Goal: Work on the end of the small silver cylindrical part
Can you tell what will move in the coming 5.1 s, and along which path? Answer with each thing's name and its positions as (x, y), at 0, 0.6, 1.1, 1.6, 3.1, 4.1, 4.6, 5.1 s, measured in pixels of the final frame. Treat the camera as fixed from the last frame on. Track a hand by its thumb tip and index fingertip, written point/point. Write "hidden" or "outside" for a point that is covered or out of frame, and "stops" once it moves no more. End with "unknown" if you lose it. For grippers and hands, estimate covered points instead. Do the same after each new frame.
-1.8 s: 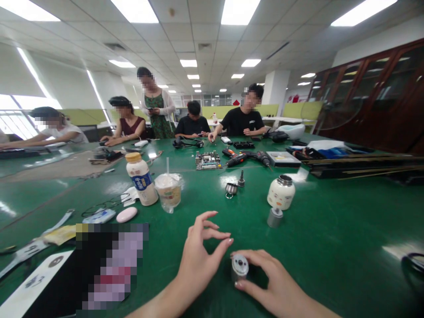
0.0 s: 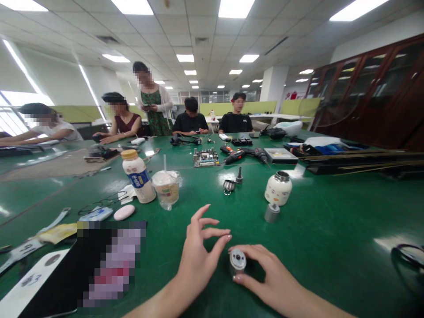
small silver cylindrical motor: (237, 263) (237, 264) (238, 264) (237, 264) (238, 265) (221, 256) (224, 257) (231, 256)
left hand: (226, 236)/(212, 208) (235, 243)/(222, 212) (234, 262)/(235, 222) (232, 243)/(224, 217) (226, 264)/(234, 246) (219, 252)/(223, 253) (218, 242)/(223, 243) (216, 237)/(221, 234)
right hand: (235, 278)/(229, 256) (235, 278)/(230, 257) (236, 278)/(231, 259) (235, 280)/(230, 255) (236, 277)/(230, 257) (220, 265)/(218, 253) (221, 265)/(223, 257) (226, 268)/(225, 247)

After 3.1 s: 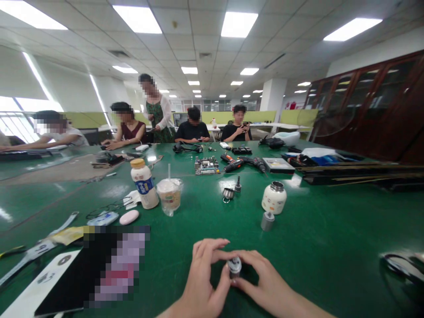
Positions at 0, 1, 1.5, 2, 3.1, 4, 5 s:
small silver cylindrical motor: (234, 269) (219, 260) (222, 261) (228, 260) stops
left hand: (223, 267)/(230, 250) (217, 256)/(221, 257) (217, 247)/(221, 247) (215, 242)/(219, 239) (227, 255)/(238, 244) (227, 253)/(237, 244) (226, 247)/(227, 238)
right hand: (233, 281)/(227, 261) (218, 269)/(217, 258) (219, 269)/(221, 261) (223, 271)/(222, 252) (231, 269)/(223, 255) stops

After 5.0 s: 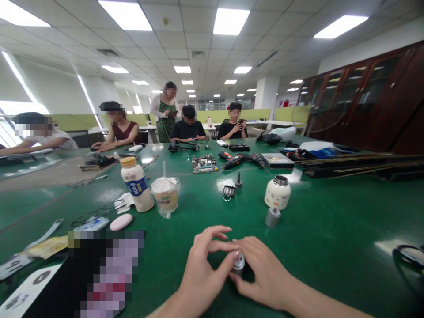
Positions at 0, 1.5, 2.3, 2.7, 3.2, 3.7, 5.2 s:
left hand: (232, 250)/(233, 239) (231, 257)/(234, 230) (223, 243)/(221, 226) (228, 258)/(236, 231) (219, 241)/(217, 226) (232, 252)/(232, 240) (233, 254)/(235, 245)

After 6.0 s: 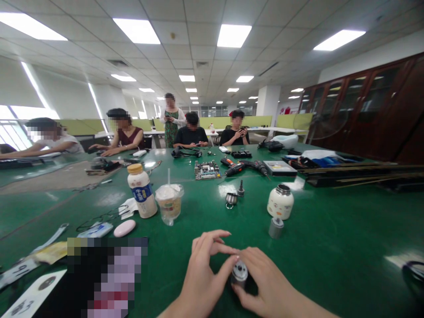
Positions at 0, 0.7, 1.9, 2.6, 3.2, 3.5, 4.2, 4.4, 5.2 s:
left hand: (231, 256)/(230, 241) (235, 263)/(234, 249) (239, 288)/(243, 263) (240, 290)/(240, 265) (242, 291)/(244, 263) stops
right hand: (238, 286)/(229, 266) (239, 287)/(229, 267) (241, 268)/(238, 262) (244, 253)/(245, 251) (240, 261)/(241, 265) (241, 260)/(243, 266) (238, 262)/(243, 254) (245, 245)/(249, 242) (242, 256)/(245, 255)

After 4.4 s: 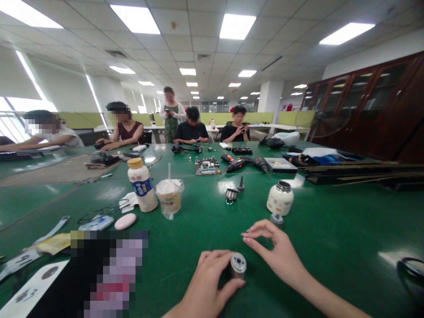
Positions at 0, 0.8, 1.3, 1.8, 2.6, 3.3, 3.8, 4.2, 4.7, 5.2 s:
left hand: (242, 284)/(242, 260) (242, 284)/(243, 258) (242, 283)/(243, 259) (244, 286)/(239, 263) (245, 285)/(233, 270) (246, 286)/(233, 268) (245, 285)/(234, 266) (245, 286)/(234, 270) (246, 287)/(235, 268) (241, 283)/(240, 259)
right hand: (244, 240)/(249, 237) (242, 250)/(245, 249) (242, 247)/(245, 243) (243, 245)/(245, 240) (239, 253)/(241, 245) (239, 254)/(240, 252) (242, 263)/(232, 259) (243, 252)/(239, 239) (246, 241)/(245, 231) (240, 255)/(238, 242)

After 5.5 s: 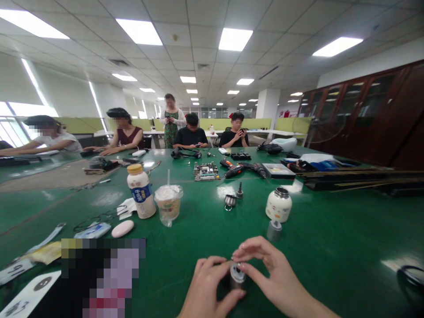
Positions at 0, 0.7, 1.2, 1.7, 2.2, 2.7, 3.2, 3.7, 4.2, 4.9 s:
right hand: (238, 263)/(238, 252) (242, 253)/(245, 239) (243, 254)/(245, 242) (242, 261)/(243, 247) (247, 249)/(245, 239) (239, 266)/(238, 255) (240, 266)/(239, 252) (248, 248)/(246, 240) (239, 269)/(235, 260) (241, 255)/(243, 246)

